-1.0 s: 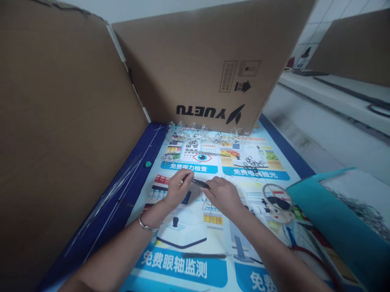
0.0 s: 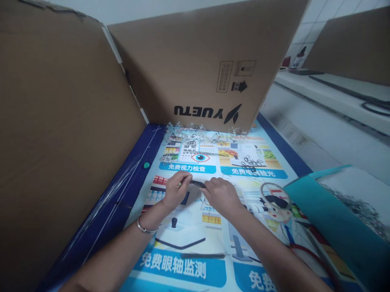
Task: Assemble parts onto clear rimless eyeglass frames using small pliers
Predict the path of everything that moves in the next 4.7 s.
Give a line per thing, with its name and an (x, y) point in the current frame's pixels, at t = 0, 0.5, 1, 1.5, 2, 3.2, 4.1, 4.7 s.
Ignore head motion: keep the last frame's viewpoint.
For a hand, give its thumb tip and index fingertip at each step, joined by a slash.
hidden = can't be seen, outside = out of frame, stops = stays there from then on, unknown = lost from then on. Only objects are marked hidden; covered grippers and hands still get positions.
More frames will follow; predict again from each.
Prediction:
clear rimless eyeglass frame: (190, 183) (190, 183) (191, 184) (191, 184) (193, 184) (191, 181) (192, 179) (193, 176)
left hand: (190, 178)/(193, 179) (190, 178)/(193, 179) (190, 178)/(193, 180) (190, 177)/(192, 179) (190, 174)/(190, 178) (188, 171)/(191, 173) (192, 176)/(192, 174) (189, 172)/(193, 169)
right hand: (203, 189)/(208, 189) (203, 189)/(208, 187) (204, 190)/(208, 188) (203, 190)/(208, 190) (202, 190)/(208, 197) (202, 188)/(212, 197) (203, 184)/(210, 192) (204, 181)/(211, 190)

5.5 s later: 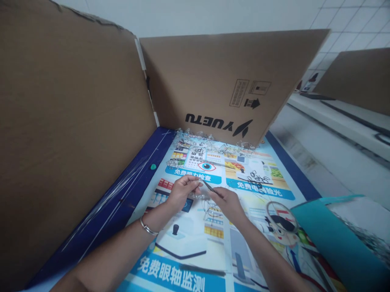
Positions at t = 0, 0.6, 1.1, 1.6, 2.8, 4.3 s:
left hand: (199, 182)/(199, 180) (197, 180)/(198, 179) (196, 180)/(197, 179) (202, 188)/(205, 188) stops
right hand: (210, 191)/(211, 198) (213, 190)/(213, 195) (215, 192)/(216, 188) stops

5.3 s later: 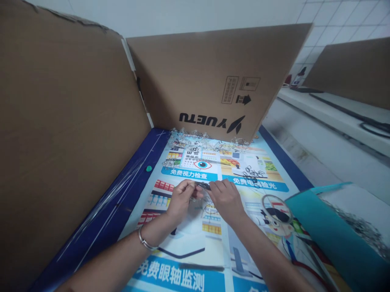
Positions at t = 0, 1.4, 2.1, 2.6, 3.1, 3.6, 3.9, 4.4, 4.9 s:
small dark pliers: (205, 187) (206, 187) (208, 188) (215, 188) (213, 188) (215, 185) (209, 187) stops
left hand: (195, 183)/(196, 187) (196, 184)/(199, 189) (196, 183)/(199, 187) (189, 177)/(192, 180) (196, 185)/(199, 185) (190, 179)/(193, 182) (191, 179)/(194, 183) (197, 184)/(199, 188) (196, 184)/(198, 189)
right hand: (207, 191)/(210, 186) (209, 191)/(211, 187) (209, 190)/(213, 191) (214, 191)/(217, 191) (214, 191)/(217, 192) (214, 188)/(217, 189) (208, 191)/(210, 189) stops

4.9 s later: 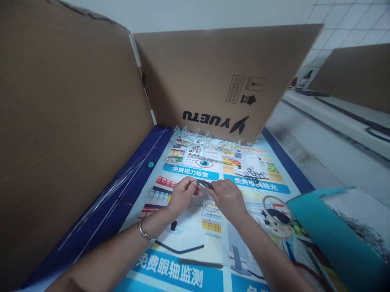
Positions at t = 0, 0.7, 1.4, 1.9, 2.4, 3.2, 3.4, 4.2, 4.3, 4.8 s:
right hand: (208, 189)/(212, 187) (207, 190)/(212, 190) (210, 189)/(213, 187) (210, 189)/(213, 187) (211, 190)/(213, 187) (212, 191)/(218, 193) stops

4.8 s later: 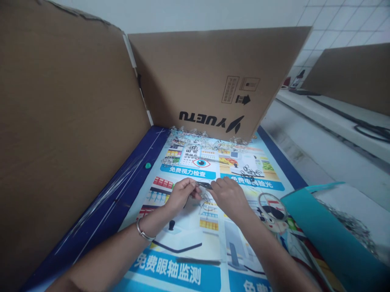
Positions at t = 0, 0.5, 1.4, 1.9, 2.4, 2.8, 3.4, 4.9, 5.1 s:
small dark pliers: (207, 186) (207, 186) (215, 191) (221, 199) (220, 200) (218, 193) (215, 189) (211, 186) (210, 187)
left hand: (197, 183)/(198, 189) (197, 183)/(197, 190) (185, 175)/(186, 176) (188, 175)/(188, 178) (191, 178)/(190, 178) (194, 186)/(192, 181) (190, 175)/(187, 181) (193, 177)/(192, 180) (194, 179)/(194, 182)
right hand: (209, 189)/(214, 190) (209, 190)/(214, 190) (218, 195)/(223, 194) (225, 203)/(228, 201) (225, 203)/(230, 203) (223, 198)/(229, 198) (218, 193)/(222, 193) (210, 189)/(212, 191) (208, 190)/(212, 194)

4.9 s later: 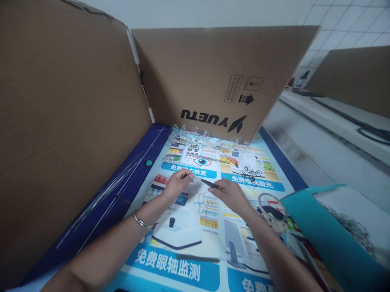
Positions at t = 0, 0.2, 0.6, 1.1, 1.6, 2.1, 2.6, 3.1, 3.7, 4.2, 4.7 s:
clear rimless eyeglass frame: (195, 179) (196, 180) (196, 181) (192, 178) (195, 189) (197, 190) (197, 190) (198, 188) (196, 186) stops
left hand: (194, 175)/(193, 179) (196, 177)/(195, 180) (195, 175)/(195, 180) (191, 176)/(190, 176) (193, 183)/(194, 181) (195, 184)/(196, 183) (194, 185)/(196, 183) (197, 183)/(197, 184) (197, 179)/(193, 182) stops

